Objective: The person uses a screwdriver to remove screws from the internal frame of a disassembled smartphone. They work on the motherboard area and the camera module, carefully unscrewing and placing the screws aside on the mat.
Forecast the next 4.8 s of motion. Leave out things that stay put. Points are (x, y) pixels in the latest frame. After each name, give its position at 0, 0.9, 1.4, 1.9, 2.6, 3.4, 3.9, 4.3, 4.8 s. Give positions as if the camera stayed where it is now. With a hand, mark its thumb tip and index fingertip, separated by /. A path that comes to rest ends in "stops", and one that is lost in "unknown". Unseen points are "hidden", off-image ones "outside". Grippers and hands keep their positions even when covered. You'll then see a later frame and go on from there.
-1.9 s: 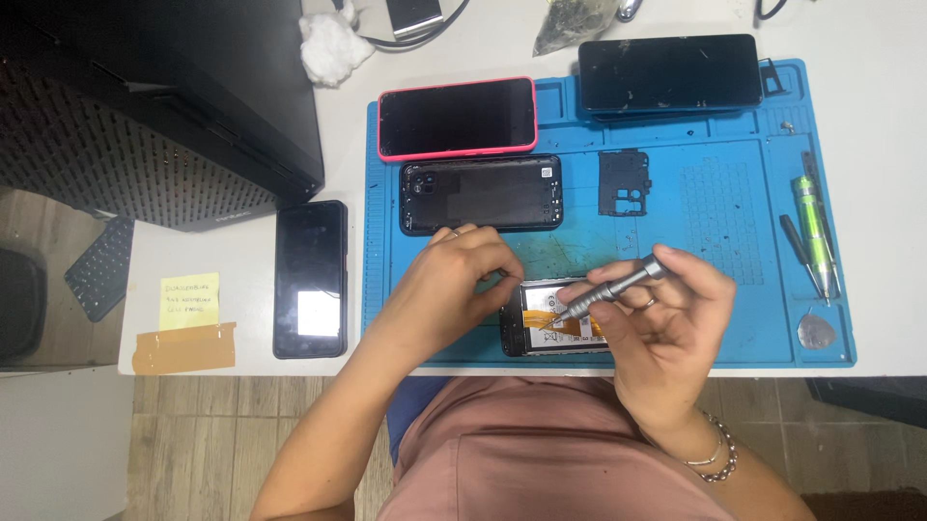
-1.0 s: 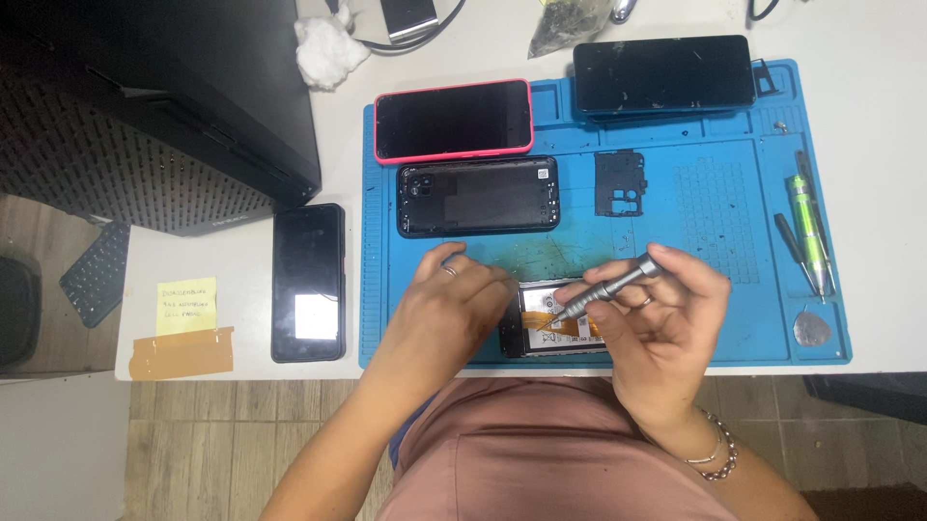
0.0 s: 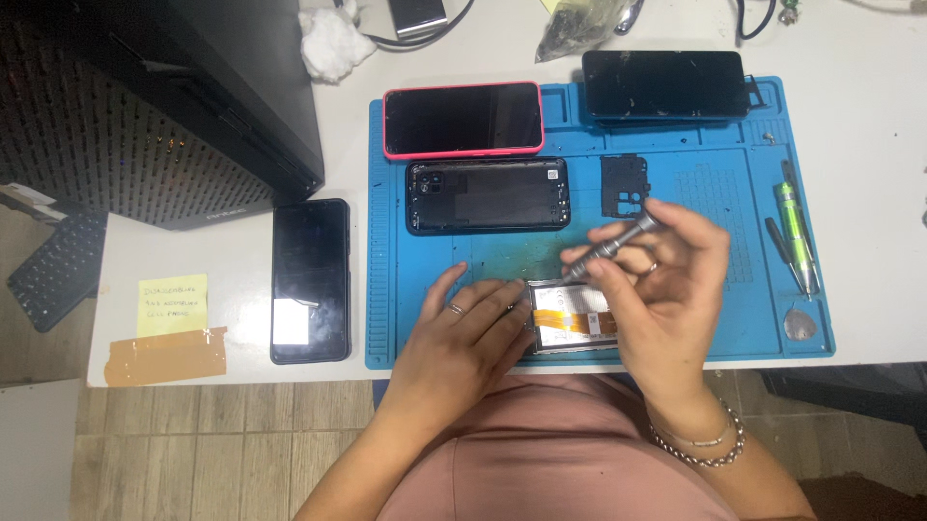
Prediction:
silver precision screwdriver: (608, 247) (568, 240) (546, 248) (548, 250) (561, 245) (554, 247) (546, 251) stops
left hand: (534, 329)/(528, 307) (531, 331)/(522, 305) (531, 331)/(521, 307) (527, 346)/(503, 347) (489, 326)/(488, 331) (486, 323)/(485, 333) (486, 324)/(486, 332) (486, 326)/(485, 336) (474, 325)/(477, 336)
right hand: (594, 265)/(651, 213) (549, 257)/(593, 210) (544, 270)/(553, 225) (523, 275)/(564, 224) (530, 273)/(582, 218) (534, 272)/(569, 222) (543, 269)/(564, 224) (535, 277)/(566, 235) (526, 278)/(565, 232)

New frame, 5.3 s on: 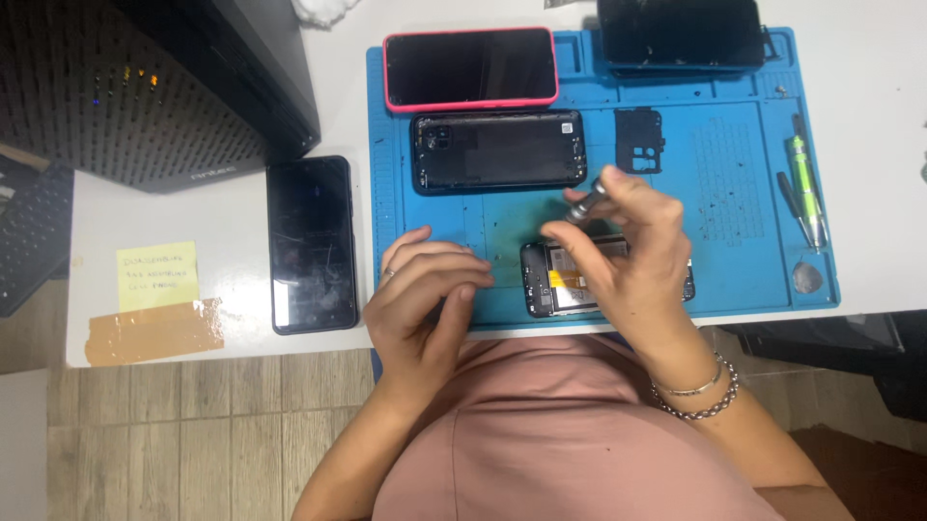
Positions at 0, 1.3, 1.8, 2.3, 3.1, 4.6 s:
silver precision screwdriver: (584, 205) (735, 195) (770, 190) (779, 200) (784, 219) (816, 224)
black plastic motherboard cover: (639, 139) (639, 139) (639, 139) (639, 139) (648, 144) (666, 265)
left hand: (465, 277)/(488, 285) (552, 291)/(560, 237) (548, 295)/(555, 232) (540, 266)/(543, 203) (637, 166)/(648, 94) (664, 289)/(666, 277)
right hand: (547, 233)/(611, 180) (741, 209)/(799, 151) (770, 196)/(832, 142) (778, 204)/(855, 161) (777, 226)/(863, 177) (809, 233)/(893, 190)

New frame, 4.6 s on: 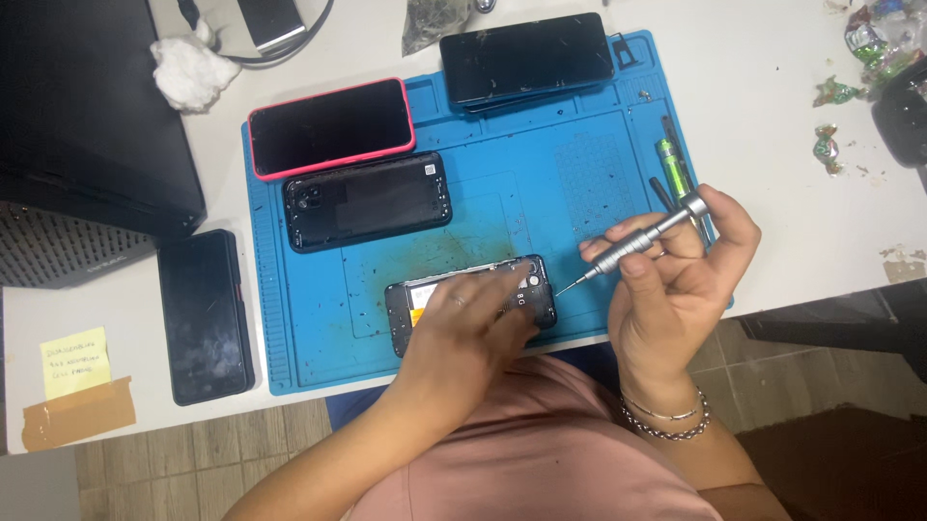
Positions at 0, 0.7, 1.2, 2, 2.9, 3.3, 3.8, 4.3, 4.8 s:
silver precision screwdriver: (637, 242) (631, 243) (658, 266) (575, 298) (559, 301) (561, 289) (559, 286) (589, 267) (608, 236)
left hand: (526, 318)/(525, 306) (526, 319)/(549, 271) (527, 322)/(537, 263) (499, 333)/(491, 269) (520, 329)/(499, 274) (520, 323)/(498, 269) (511, 327)/(498, 272) (502, 338)/(493, 266) (283, 355)/(313, 352)
right hand: (627, 253)/(704, 198) (619, 255)/(694, 199) (628, 282)/(654, 217) (543, 326)/(534, 256) (546, 329)/(538, 250) (541, 328)/(536, 253) (539, 324)/(540, 271) (555, 281)/(539, 222) (587, 252)/(630, 184)

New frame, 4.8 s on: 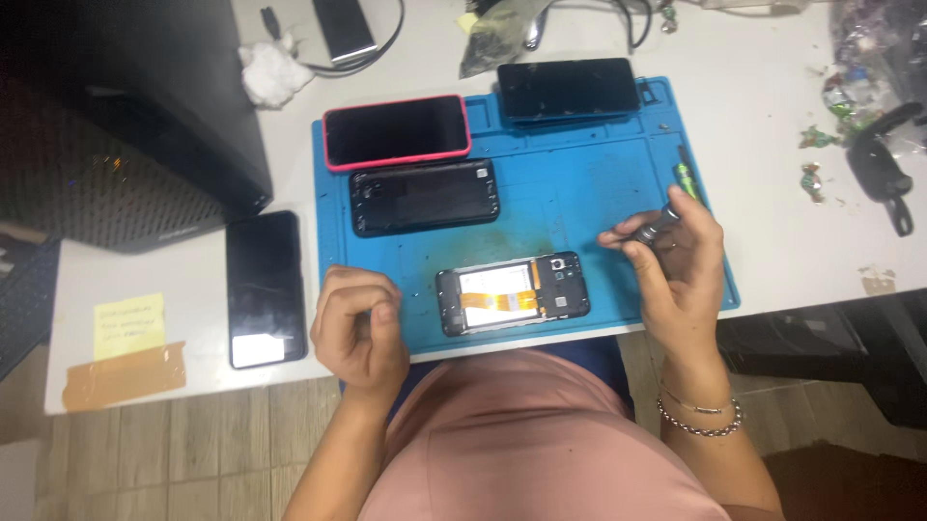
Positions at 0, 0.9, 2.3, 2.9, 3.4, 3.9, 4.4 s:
silver precision screwdriver: (650, 230) (622, 236) stops
left hand: (387, 301)/(400, 308) (384, 282)/(398, 313) (415, 314)/(419, 308) (421, 313)/(425, 310) (493, 327)/(504, 321) (552, 317)/(554, 314) (553, 310)/(548, 313)
right hand: (629, 245)/(674, 186) (606, 247)/(631, 194) stops

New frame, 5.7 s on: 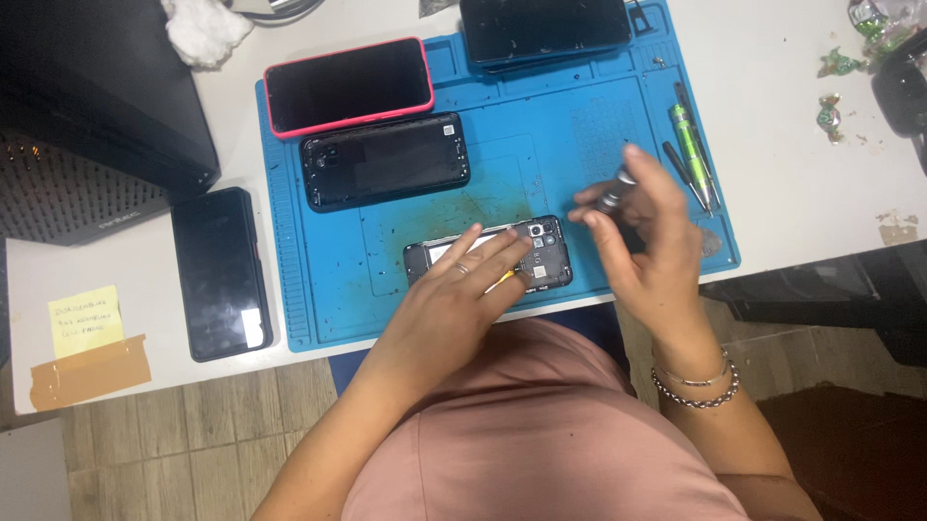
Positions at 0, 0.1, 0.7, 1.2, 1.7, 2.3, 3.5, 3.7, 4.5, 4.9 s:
silver precision screwdriver: (613, 195) (617, 209) (563, 244) (560, 252) (558, 253) (544, 263) (555, 249) (604, 221) (663, 190) (661, 192)
left hand: (512, 292)/(530, 279) (512, 293)/(526, 282) (477, 287)/(523, 278) (468, 288)/(530, 272) (467, 288)/(527, 274) (470, 289)/(519, 282) (475, 292)/(518, 286) (472, 294)/(524, 284) (497, 201)/(505, 198) (506, 185)/(522, 187)
right hand: (591, 214)/(629, 147) (601, 220)/(648, 155) (542, 272)/(584, 203) (538, 281)/(582, 214) (539, 279)/(578, 216) (550, 282)/(555, 241) (535, 274)/(572, 211) (581, 232)/(643, 168) (647, 199)/(720, 135) (641, 207)/(712, 139)

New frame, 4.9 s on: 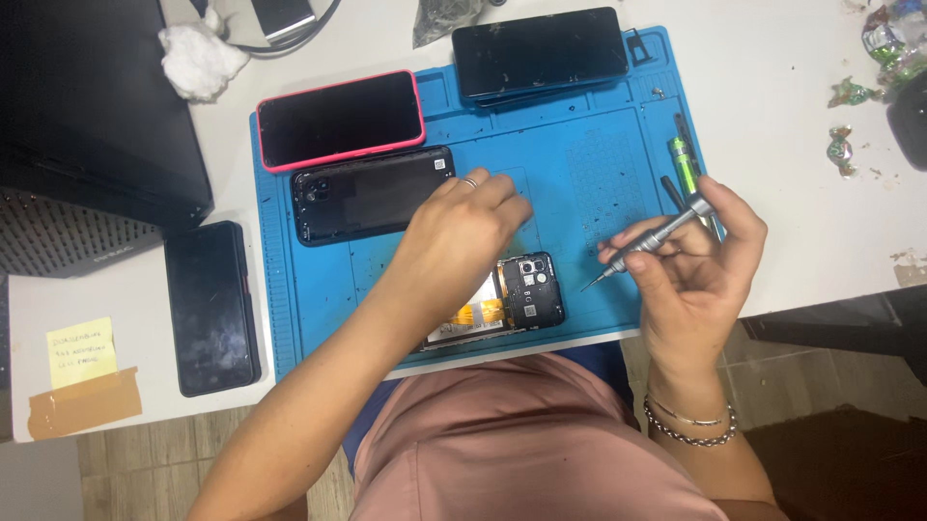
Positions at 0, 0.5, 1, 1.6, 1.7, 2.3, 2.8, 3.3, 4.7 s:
left hand: (494, 223)/(510, 226) (514, 224)/(512, 225) (514, 231)/(519, 228) (541, 309)/(549, 322) (553, 311)/(549, 325) (566, 315)/(558, 323) (556, 323)/(562, 323) (553, 329)/(564, 323) (545, 345)/(563, 331)

